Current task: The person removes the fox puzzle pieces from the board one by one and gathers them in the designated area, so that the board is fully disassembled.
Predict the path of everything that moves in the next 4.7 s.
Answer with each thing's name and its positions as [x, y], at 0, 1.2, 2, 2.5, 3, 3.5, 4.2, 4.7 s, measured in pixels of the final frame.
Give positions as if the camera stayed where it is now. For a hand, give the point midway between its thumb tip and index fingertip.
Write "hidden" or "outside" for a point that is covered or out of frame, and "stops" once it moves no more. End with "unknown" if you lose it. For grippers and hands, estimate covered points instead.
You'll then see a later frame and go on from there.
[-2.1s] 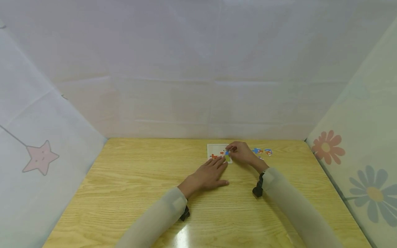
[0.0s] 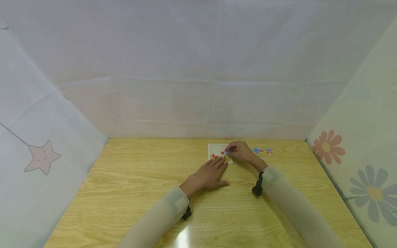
blue, white and orange puzzle piece: [226, 153] [230, 152] [236, 152] [240, 152] [246, 153] [252, 154] [261, 157] [266, 158]
right hand: [222, 153] [226, 152] [231, 151] [236, 152] [241, 153] [247, 154] [255, 155] [261, 157]

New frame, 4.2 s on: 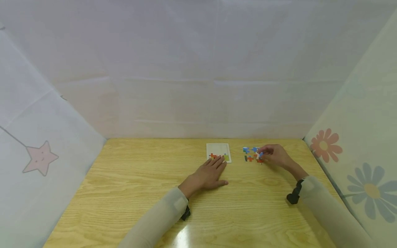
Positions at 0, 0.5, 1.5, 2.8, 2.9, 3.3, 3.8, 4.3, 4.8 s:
blue, white and orange puzzle piece: [259, 156] [264, 157] [271, 159] stops
right hand: [254, 155] [260, 156] [267, 159] [268, 159] [268, 159] [264, 156] [256, 154] [246, 153] [233, 150]

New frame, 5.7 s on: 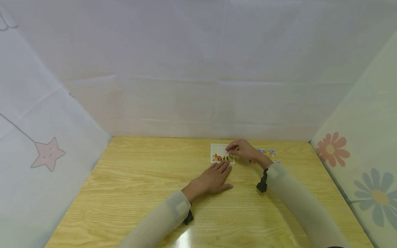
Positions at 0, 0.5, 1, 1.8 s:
right hand: [223, 151] [218, 152] [215, 153] [212, 154]

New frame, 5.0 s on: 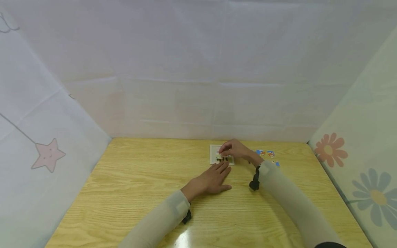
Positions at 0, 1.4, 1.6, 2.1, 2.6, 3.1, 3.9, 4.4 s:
orange and green corner puzzle piece: [219, 156] [235, 161] [238, 163] [244, 166] [250, 168] [253, 170] stops
right hand: [215, 154] [232, 159] [234, 160] [241, 164] [246, 167] [249, 169] stops

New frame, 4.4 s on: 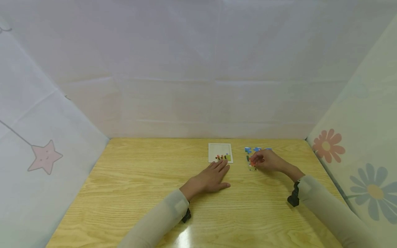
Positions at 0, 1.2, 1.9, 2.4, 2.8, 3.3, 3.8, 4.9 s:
right hand: [248, 164] [234, 157] [224, 153] [219, 153] stops

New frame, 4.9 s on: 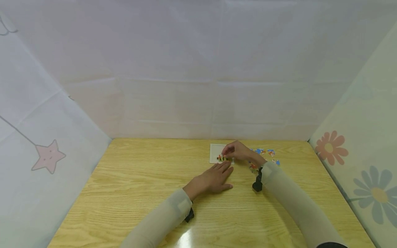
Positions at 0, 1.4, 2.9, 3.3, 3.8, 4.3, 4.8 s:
puzzle piece with dark fox legs: [223, 158] [225, 155] [244, 162] [249, 164] [255, 166] [261, 168] [263, 170]
right hand: [219, 156] [222, 154] [241, 161] [246, 163] [253, 165] [259, 166] [261, 168]

